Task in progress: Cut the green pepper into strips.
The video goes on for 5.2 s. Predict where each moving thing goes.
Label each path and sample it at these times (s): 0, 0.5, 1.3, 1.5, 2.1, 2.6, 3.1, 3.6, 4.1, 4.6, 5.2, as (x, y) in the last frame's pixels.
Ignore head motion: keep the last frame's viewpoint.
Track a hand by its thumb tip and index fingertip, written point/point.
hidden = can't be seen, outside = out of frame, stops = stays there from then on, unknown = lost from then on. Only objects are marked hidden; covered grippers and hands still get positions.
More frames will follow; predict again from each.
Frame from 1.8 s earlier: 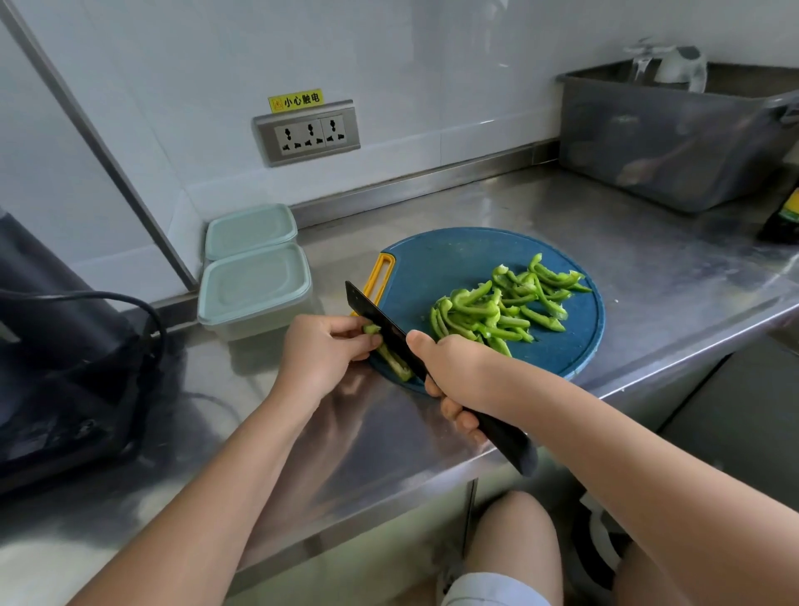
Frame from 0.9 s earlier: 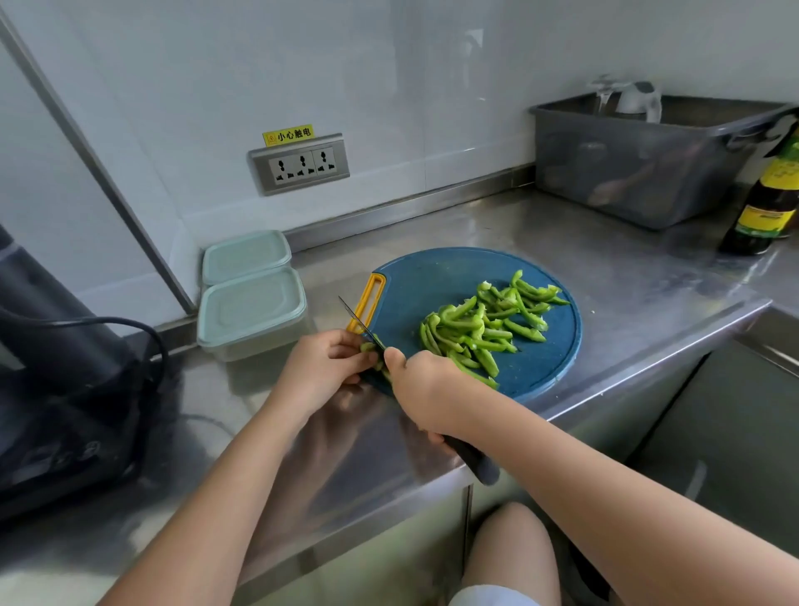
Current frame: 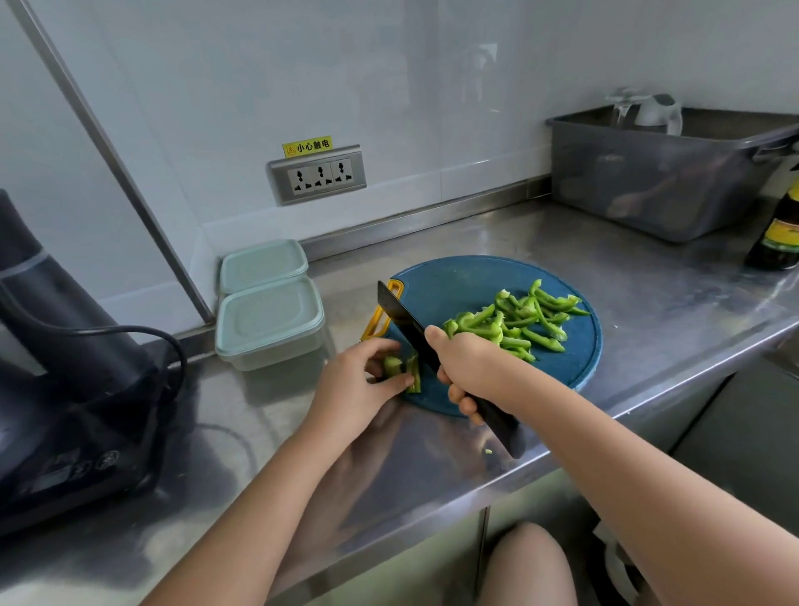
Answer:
black kitchen knife: (442, 364) (426, 348) (466, 384) (465, 383) (450, 381) (474, 378) (463, 381) (460, 381) (441, 383) (429, 367) (428, 376)
small chunk of green pepper: (395, 366) (406, 376) (400, 374) (400, 374) (407, 377) (401, 376) (421, 375) (424, 376) (408, 378) (393, 380) (396, 377)
left hand: (412, 377)/(407, 348) (428, 390)/(425, 364) (425, 381)/(421, 370) (422, 380)/(422, 369) (423, 383)/(413, 376) (421, 381)/(416, 372) (415, 378)/(417, 372) (416, 379)/(418, 373) (421, 375)/(416, 375) (416, 369)/(411, 349) (413, 364)/(406, 354)
right hand: (426, 332)/(445, 384) (422, 336)/(423, 331) (446, 348)/(475, 403) (441, 350)/(474, 403) (432, 349)/(454, 398) (453, 343)/(485, 395) (440, 345)/(471, 400) (436, 346)/(469, 401) (434, 356)/(440, 394) (409, 354)/(431, 384) (427, 368)/(431, 361)

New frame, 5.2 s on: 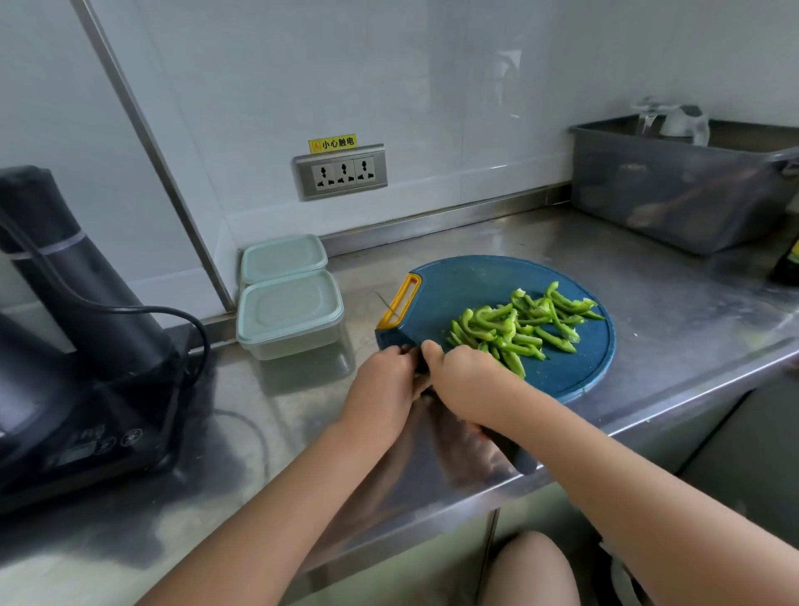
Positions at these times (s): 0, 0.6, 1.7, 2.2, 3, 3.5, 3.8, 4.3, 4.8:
black kitchen knife: (446, 374) (496, 370) (501, 379) (486, 383) (456, 358) (483, 370) (480, 373) (474, 374) (468, 371)
small chunk of green pepper: (417, 373) (420, 371) (452, 360) (450, 360) stops
left hand: (431, 361)/(424, 351) (439, 356)/(423, 346) (442, 361)/(433, 350) (443, 360)/(438, 354) (439, 366)/(439, 363) (438, 362)/(432, 356) stops
right hand: (446, 365)/(448, 359) (480, 333)/(501, 394) (486, 340)/(510, 401) (470, 345)/(491, 404) (438, 327)/(460, 380) (472, 328)/(489, 389) (469, 335)/(487, 395) (460, 339)/(480, 395) (454, 337)/(471, 391)

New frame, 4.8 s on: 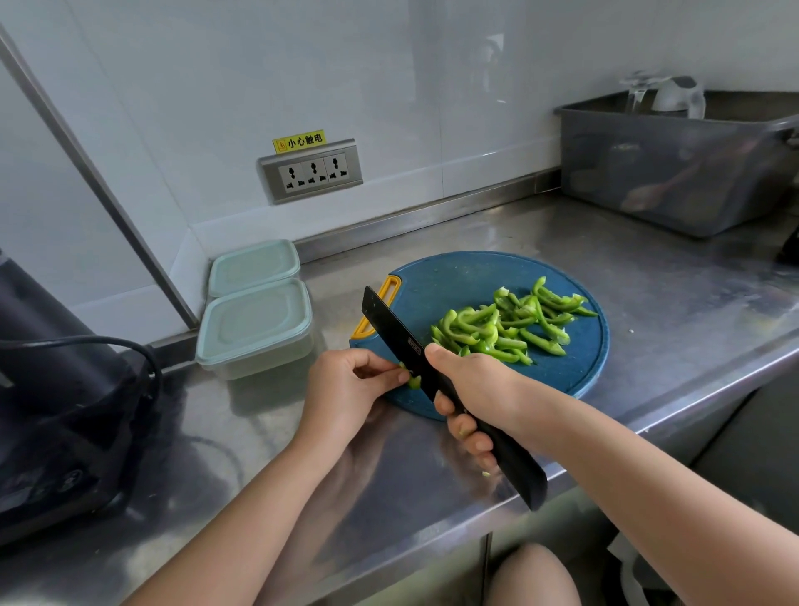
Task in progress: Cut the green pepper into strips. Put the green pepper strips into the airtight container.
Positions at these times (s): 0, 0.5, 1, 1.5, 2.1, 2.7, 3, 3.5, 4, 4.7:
black kitchen knife: (442, 386) (414, 411) (430, 462) (414, 420) hidden hidden (680, 331) (768, 282) (728, 309) outside
small chunk of green pepper: (413, 380) (398, 375) (398, 373) (404, 369) (412, 365) (412, 365) (415, 395) (419, 380) stops
clear plastic container: (261, 355) (261, 355) (261, 355) (261, 355) (261, 355) (261, 355) (261, 355) (261, 355) (279, 360) (289, 462)
mint green container lid: (253, 321) (253, 321) (253, 321) (253, 321) (253, 321) (253, 321) (253, 321) (253, 321) (256, 320) (288, 413)
left hand: (411, 371)/(405, 372) (415, 393)/(396, 368) (406, 379)/(396, 373) (416, 391)/(395, 371) (351, 342)/(357, 308) (389, 372)/(380, 356) (419, 406)/(411, 392) (384, 302)/(378, 272) (274, 368)/(279, 358) (313, 523)/(309, 335)
right hand: (425, 347)/(445, 409) (405, 359)/(431, 412) (412, 359)/(444, 419) (411, 380)/(419, 350) (444, 315)/(465, 377) (460, 290)/(492, 354) (535, 272)/(587, 332) (605, 295)/(669, 315) (627, 313)/(655, 319) (486, 334)/(504, 316)

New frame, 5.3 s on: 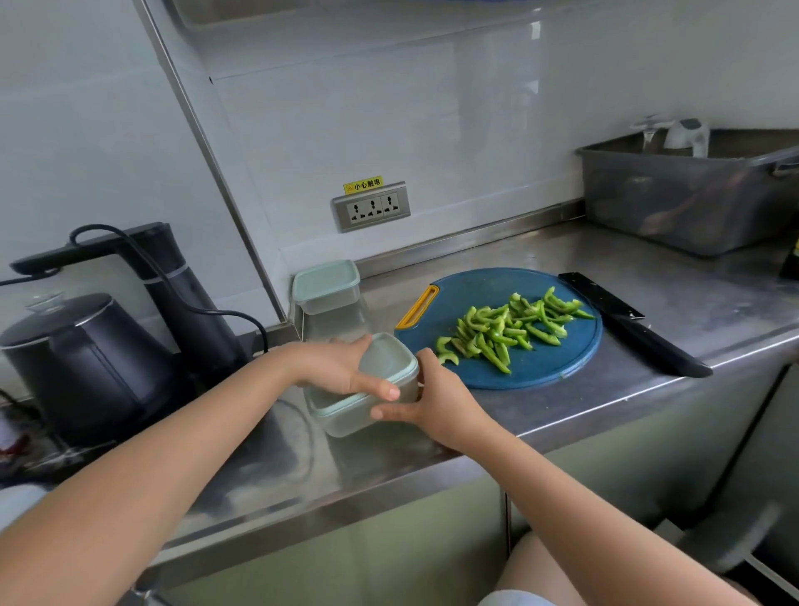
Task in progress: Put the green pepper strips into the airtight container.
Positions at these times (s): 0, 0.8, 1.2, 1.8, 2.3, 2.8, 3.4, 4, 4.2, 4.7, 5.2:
round blue cutting board: (499, 326) (499, 326) (499, 326) (499, 326) (491, 323) (465, 311) (471, 300) (495, 241) (469, 254) (436, 265) (444, 270)
pile of green pepper strips: (511, 327) (511, 327) (511, 327) (511, 327) (511, 327) (511, 327) (511, 327) (511, 327) (511, 327) (511, 327) (434, 263)
clear plastic container: (366, 406) (380, 406) (427, 420) (402, 405) (480, 345) stops
mint green container lid: (362, 375) (297, 333) (320, 379) (314, 394) stops
left hand: (408, 394)/(378, 336) (295, 282)/(296, 269) (293, 336)/(314, 345) (413, 349)/(405, 325) (428, 332)/(424, 339) (431, 332)/(395, 355) (425, 330)/(403, 358) (396, 243)/(406, 246) (383, 260)/(402, 246) (355, 276)/(374, 262) (354, 265)/(371, 259)
right hand: (368, 415)/(404, 380) (411, 436)/(425, 399) (472, 446)/(481, 418) (568, 324)/(590, 310) (573, 312)/(585, 312) (569, 293)/(563, 292) (544, 284)/(539, 283) (560, 245)/(559, 233) (533, 256)/(531, 245) (472, 236)/(490, 215) (444, 268)/(465, 242)

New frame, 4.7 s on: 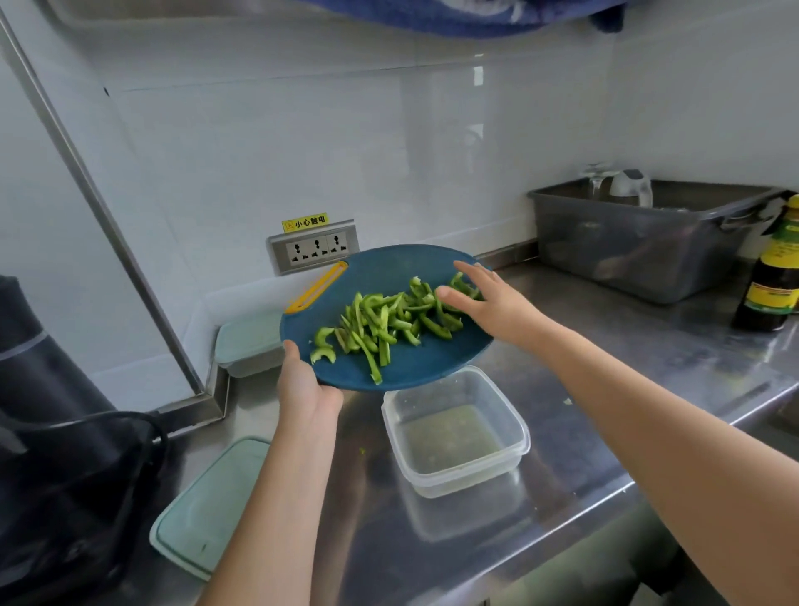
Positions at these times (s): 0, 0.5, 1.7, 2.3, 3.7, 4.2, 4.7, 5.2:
round blue cutting board: (392, 316) (402, 323) (408, 326) (428, 333) (433, 330) (420, 331) (420, 328) (418, 321)
pile of green pepper strips: (393, 319) (392, 328) (394, 339) (405, 346) (412, 358) (418, 379) (435, 419) (450, 444)
left hand: (293, 335)/(317, 317) (292, 324)/(313, 314) (305, 334)/(325, 322) (318, 337)/(341, 323) (327, 336)/(355, 317) (322, 343)/(345, 326) stops
right hand: (436, 290)/(452, 263) (405, 330)/(427, 297) (389, 404)/(421, 364) (407, 343)/(427, 324) (406, 317)/(412, 274) (404, 381)/(412, 349) (421, 410)/(429, 368) (416, 380)/(426, 335)

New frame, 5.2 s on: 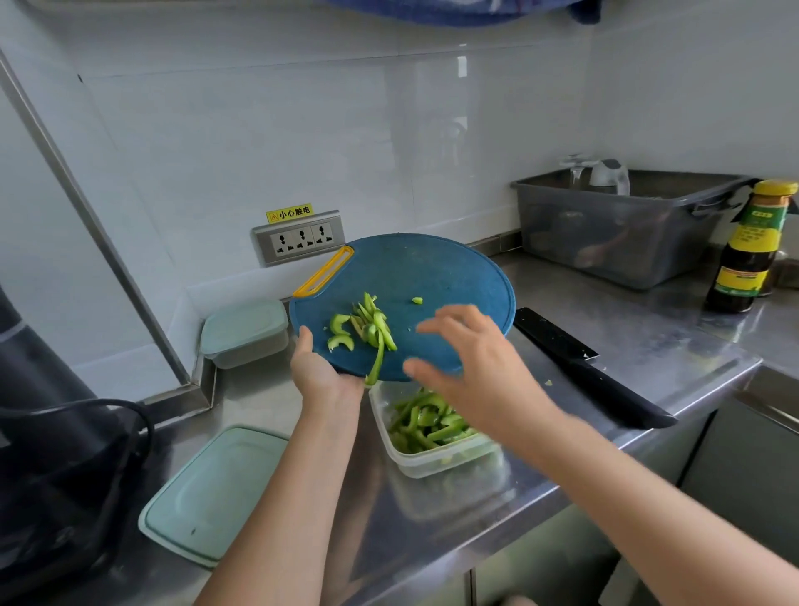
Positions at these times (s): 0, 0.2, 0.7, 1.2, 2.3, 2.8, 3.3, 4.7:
round blue cutting board: (403, 307) (413, 299) (419, 302) (418, 296) (406, 289) (401, 287) (429, 289) (402, 275)
left hand: (311, 327)/(331, 309) (316, 321)/(340, 303) (324, 320)/(355, 301) (329, 318)/(351, 296) (320, 322)/(333, 302) (314, 320)/(328, 299) (339, 313)/(362, 288) (309, 304)/(330, 277)
right hand: (400, 362)/(409, 319) (396, 284)/(414, 251) (368, 351)/(369, 327) (410, 389)/(409, 379) (480, 390)/(462, 368) (460, 331)/(473, 353) (354, 293)/(367, 272) (422, 361)/(400, 362)

